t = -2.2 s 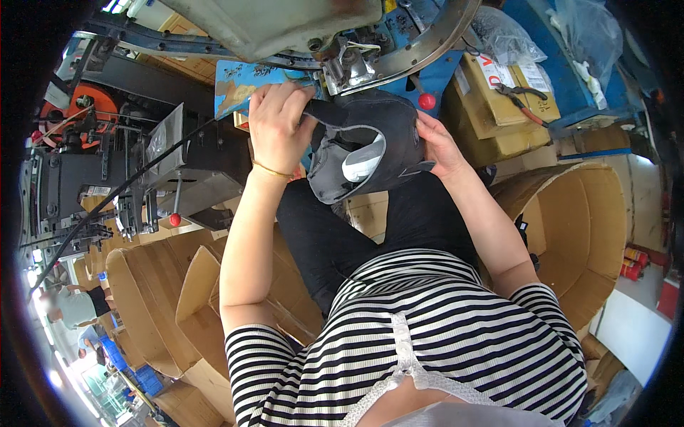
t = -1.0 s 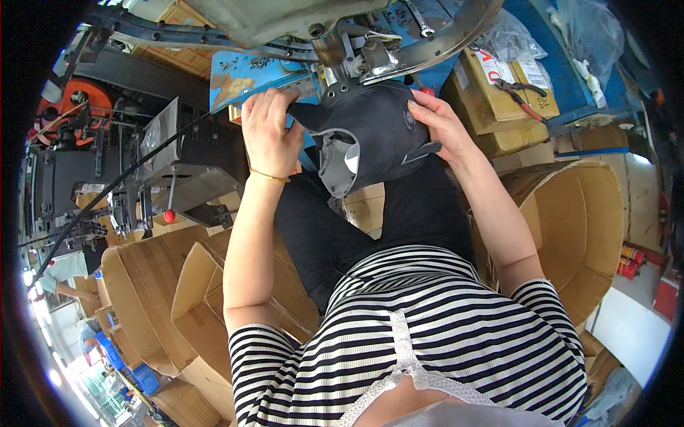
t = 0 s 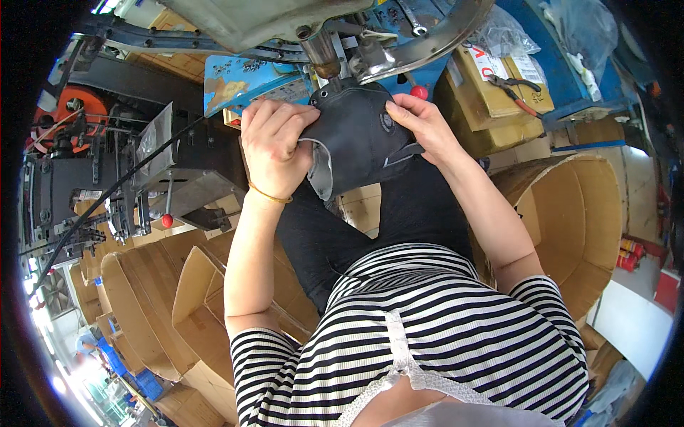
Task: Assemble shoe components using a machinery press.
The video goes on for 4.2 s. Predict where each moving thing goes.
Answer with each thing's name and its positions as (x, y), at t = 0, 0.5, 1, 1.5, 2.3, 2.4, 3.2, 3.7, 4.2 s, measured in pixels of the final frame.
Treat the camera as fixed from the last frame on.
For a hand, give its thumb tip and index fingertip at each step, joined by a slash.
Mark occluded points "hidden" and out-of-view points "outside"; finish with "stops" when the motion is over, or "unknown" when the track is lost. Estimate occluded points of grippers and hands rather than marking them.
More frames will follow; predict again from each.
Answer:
black leather boot upper: (355, 136) (346, 135) (350, 138) (353, 136) (346, 138) (349, 138) (341, 144) (339, 154) (313, 151)
left hand: (298, 136)/(314, 113) (307, 137)/(304, 124) (304, 132)/(300, 122) (301, 138)/(307, 125) (306, 142)/(302, 131) (307, 145)/(303, 134) (294, 142)/(291, 131) (288, 149)/(284, 139) (269, 150)/(268, 136)
right hand: (389, 106)/(380, 108) (374, 103)/(377, 105) (372, 100)/(381, 105) (370, 104)/(382, 110) (359, 101)/(379, 106) (360, 101)/(380, 107) (352, 98)/(372, 109) (342, 102)/(363, 111) (336, 113)/(360, 112)

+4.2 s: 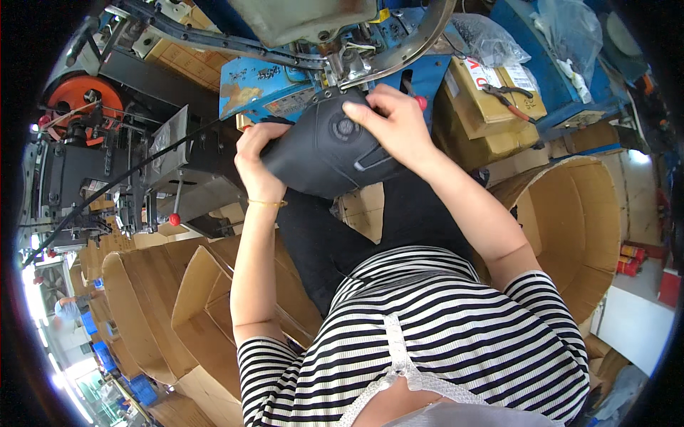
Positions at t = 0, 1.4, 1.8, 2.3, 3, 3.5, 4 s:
black leather boot upper: hidden (500, 239) (576, 164) (402, 217) (419, 214) (404, 197) (383, 135)
left hand: (285, 145)/(285, 132) (220, 267)/(212, 273) (378, 169)/(382, 166) (381, 219)/(349, 177) (386, 246)/(395, 234) (361, 180)/(357, 183) (335, 98)/(329, 109)
right hand: (348, 112)/(368, 115) (495, 259)/(497, 257) (566, 213)/(585, 197) (424, 213)/(416, 204) (447, 205)/(438, 200) (447, 177)/(424, 178) (437, 112)/(418, 115)

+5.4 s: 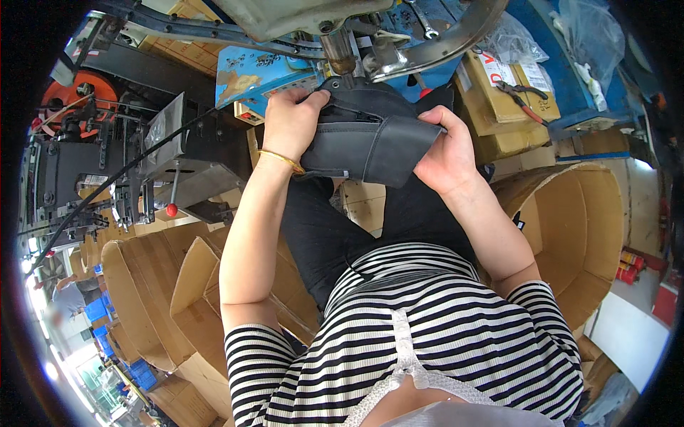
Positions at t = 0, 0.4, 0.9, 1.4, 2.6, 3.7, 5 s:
black leather boot upper: (369, 132) (360, 131) (357, 130) (345, 130) (349, 140) (344, 137) (337, 209)
left hand: (323, 94)/(314, 99) (309, 98)/(314, 107) (326, 92)/(319, 102) (316, 99)/(312, 105) (340, 100)/(337, 100) (344, 97)/(342, 99) (346, 175)/(327, 183)
right hand: (427, 111)/(406, 116) (403, 105)/(400, 113) (410, 107)/(389, 112) (383, 103)/(380, 108) (377, 126)/(370, 126) (359, 123)/(353, 120) (341, 251)/(337, 227)

